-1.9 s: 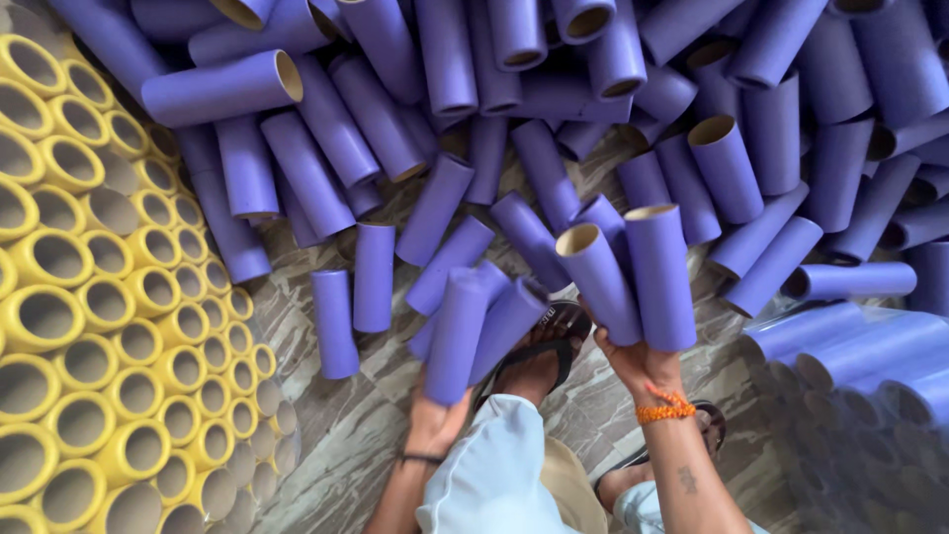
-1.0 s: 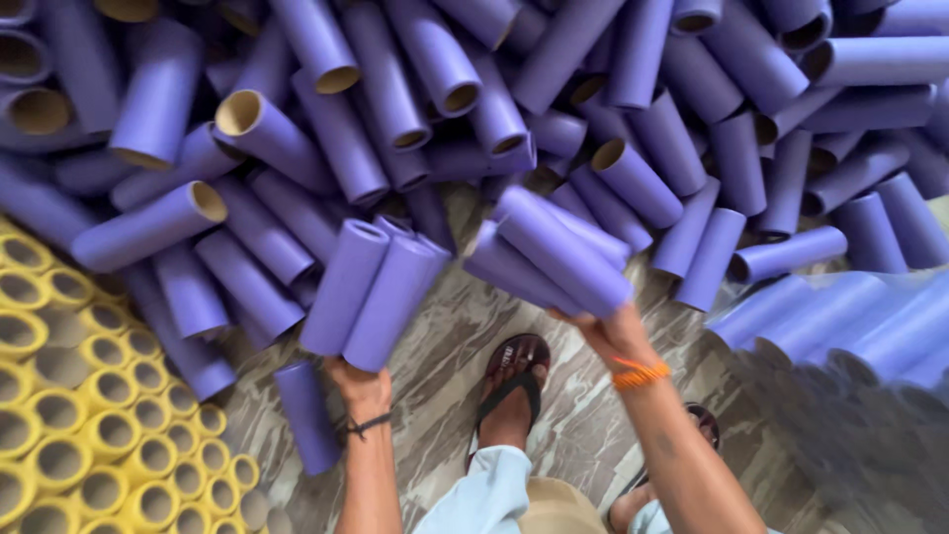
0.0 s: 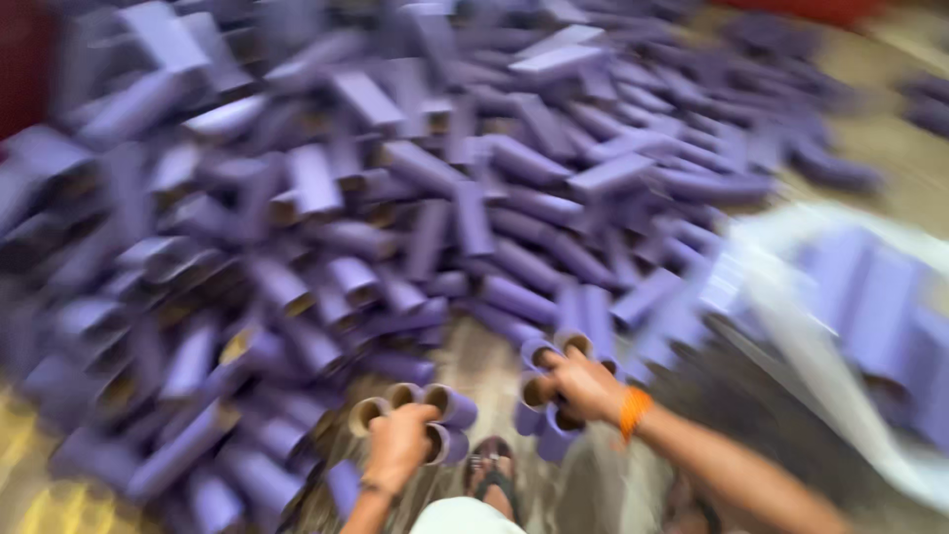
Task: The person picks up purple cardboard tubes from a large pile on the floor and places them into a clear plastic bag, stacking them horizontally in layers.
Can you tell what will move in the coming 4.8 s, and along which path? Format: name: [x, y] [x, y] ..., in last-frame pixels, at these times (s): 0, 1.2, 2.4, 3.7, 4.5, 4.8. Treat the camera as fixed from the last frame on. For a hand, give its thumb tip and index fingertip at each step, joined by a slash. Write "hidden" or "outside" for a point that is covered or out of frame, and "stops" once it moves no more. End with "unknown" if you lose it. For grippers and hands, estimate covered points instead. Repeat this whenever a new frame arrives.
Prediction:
clear plastic bag: [816, 349] [816, 349] [808, 342] [892, 328] outside outside
bunch of purple tubes: [415, 421] [848, 268] stops
bunch of purple tubes: [558, 389] outside outside outside outside hidden
left hand: [422, 432]/[434, 417] [840, 203]/[800, 199] [714, 245]/[705, 247] [808, 173]/[805, 170] outside outside
right hand: [564, 409]/[546, 404] outside outside [931, 364]/outside outside outside

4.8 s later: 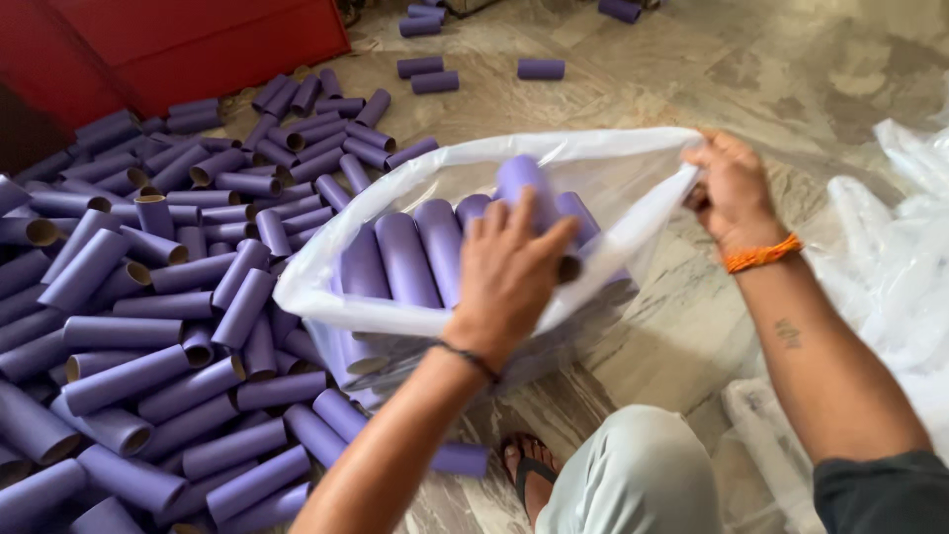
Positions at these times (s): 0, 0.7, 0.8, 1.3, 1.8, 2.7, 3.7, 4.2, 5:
clear plastic bag: [482, 260] [513, 296] stops
bunch of purple tubes: [460, 460] [460, 460] [460, 460] [351, 523] outside [142, 503] outside outside outside
left hand: [559, 254]/[559, 225] [178, 493]/[171, 485] outside outside outside outside outside outside outside
right hand: [678, 170]/[672, 152] [492, 441]/[445, 458] [468, 443]/[426, 465] [343, 514]/[331, 518] outside [155, 520]/[143, 523] outside outside outside

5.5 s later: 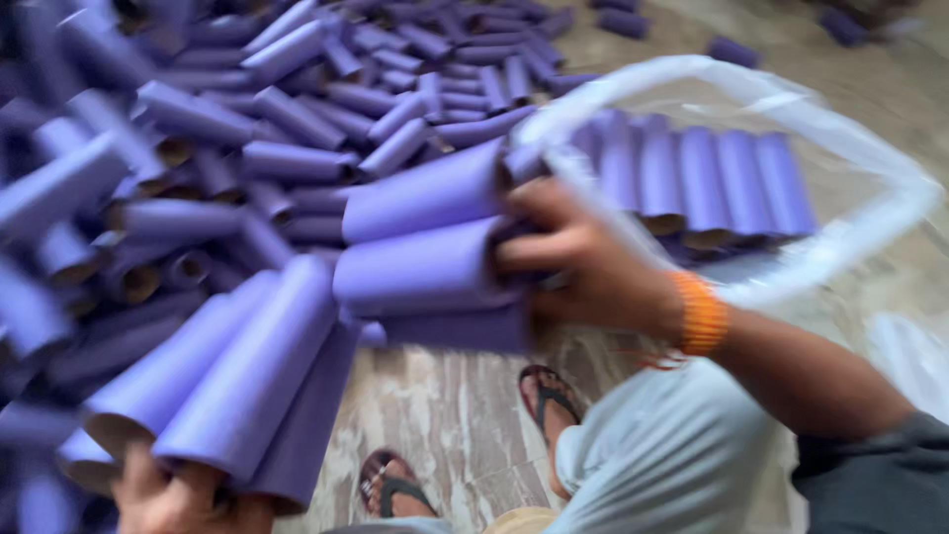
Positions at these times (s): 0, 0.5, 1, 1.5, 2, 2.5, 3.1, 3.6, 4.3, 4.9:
clear plastic bag: [719, 193] [719, 193] [725, 200] [626, 200] [647, 194] [690, 167] [728, 161] [660, 231] [657, 225] [649, 229]
bunch of purple tubes: [222, 389] [645, 118] [582, 158] stops
bunch of purple tubes: [437, 249] [802, 123] [758, 154] stops
left hand: [269, 502]/[236, 461] [669, 188]/[698, 163] outside [851, 190]/[851, 158] [853, 216]/[844, 196] [817, 193]/[831, 154] [593, 122]/[564, 55] [486, 151]/[491, 148] [506, 129]/[506, 115] [471, 105]/[487, 100]
right hand: [538, 302]/[510, 268] [744, 210]/[756, 171] [748, 253]/[755, 211] [824, 161]/[812, 143] [889, 172]/[880, 154] outside [780, 204]/[850, 127] [545, 201]/[526, 161] [532, 187]/[529, 169] [605, 221]/[600, 140]

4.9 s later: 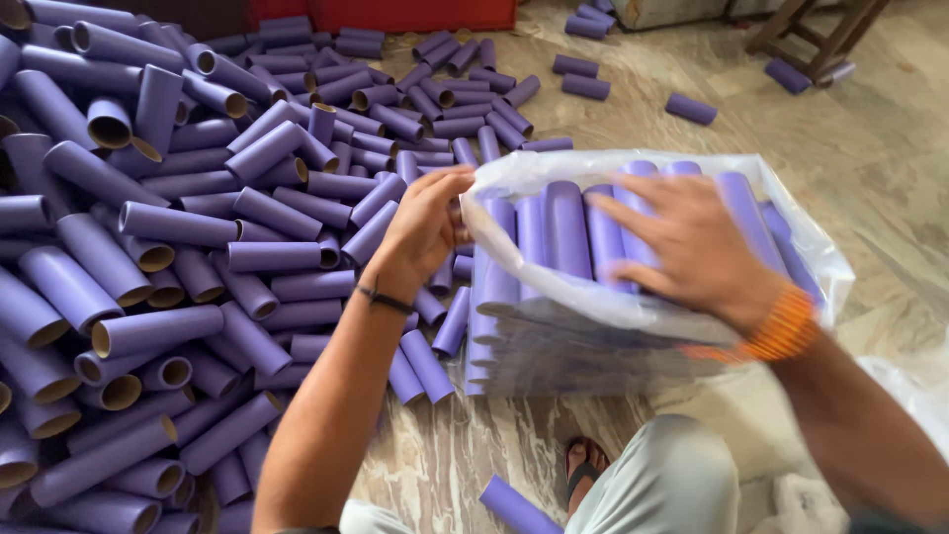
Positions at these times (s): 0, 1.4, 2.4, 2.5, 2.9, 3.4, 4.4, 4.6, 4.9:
clear plastic bag: [645, 274] [607, 260] [667, 258] [556, 316] stops
bunch of purple tubes: hidden hidden hidden hidden [289, 485] outside outside outside outside
bunch of purple tubes: [519, 507] [519, 507] [519, 507] [519, 507] [524, 499] [411, 436] [433, 380] [425, 353] [412, 350]
left hand: [471, 178]/[486, 171] [500, 152]/[515, 158] [416, 201]/[391, 178] [359, 285]/[345, 278] [361, 503]/[299, 494] outside outside outside outside
right hand: [605, 277]/[592, 205] [836, 188]/[811, 202] [777, 272]/[788, 254] [662, 441]/[636, 424] [580, 533]/[508, 507] [446, 446]/[428, 423] [454, 385]/[445, 388] [442, 364]/[428, 367] [432, 366]/[422, 361]

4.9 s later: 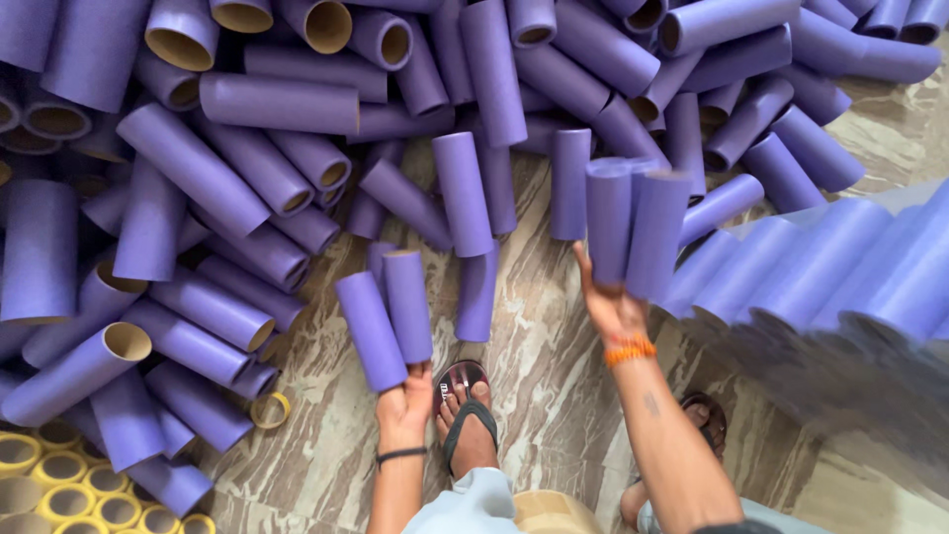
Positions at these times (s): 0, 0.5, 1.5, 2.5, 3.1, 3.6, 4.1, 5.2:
clear plastic bag: [823, 311] [823, 311] [823, 311] [823, 311] [823, 311] [823, 311] [823, 311] outside
bunch of purple tubes: [385, 319] [375, 315] [487, 328] [396, 245] [424, 334] [475, 371] hidden outside
bunch of purple tubes: [635, 225] [609, 213] [602, 316] [519, 283] [576, 314] [711, 338] hidden outside
left hand: [387, 353]/[394, 340] [359, 370]/[362, 354] [468, 369]/[473, 358] [411, 292]/[411, 278] [443, 340]/[456, 332] [496, 371]/[514, 351] unknown
right hand: [641, 259]/[630, 242] [635, 260]/[612, 234] [597, 354]/[612, 336] [542, 310]/[528, 299] [583, 336]/[558, 317] [691, 395]/[649, 363] unknown

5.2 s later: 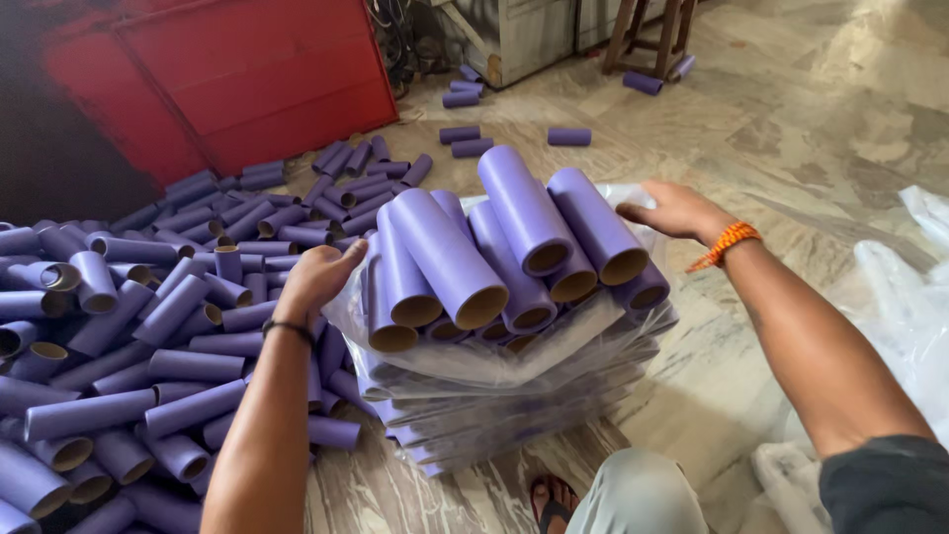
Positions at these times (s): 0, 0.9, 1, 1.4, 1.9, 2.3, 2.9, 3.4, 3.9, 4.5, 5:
clear plastic bag: [497, 334] [494, 312] [496, 312] [512, 300] [504, 289] [506, 290] [504, 286] [552, 293] [537, 295] [515, 334] [515, 334]
left hand: [365, 241]/[346, 264] [347, 316]/[343, 286] [322, 298]/[326, 281] [496, 292]/[455, 206] [650, 251]/[672, 226] [673, 268]/[670, 251] [660, 255]/[667, 236] [340, 256]/[323, 253] [298, 229]/[304, 215] [145, 461]/[126, 447] outside
right hand: [619, 207]/[634, 196] [657, 257]/[662, 253] [685, 250]/[682, 247] [694, 219]/[684, 212] [728, 184]/[713, 169] [724, 197]/[708, 178] [729, 190]/[707, 170] [424, 317]/[404, 269] [342, 327]/[314, 294] [174, 429]/[144, 391] outside

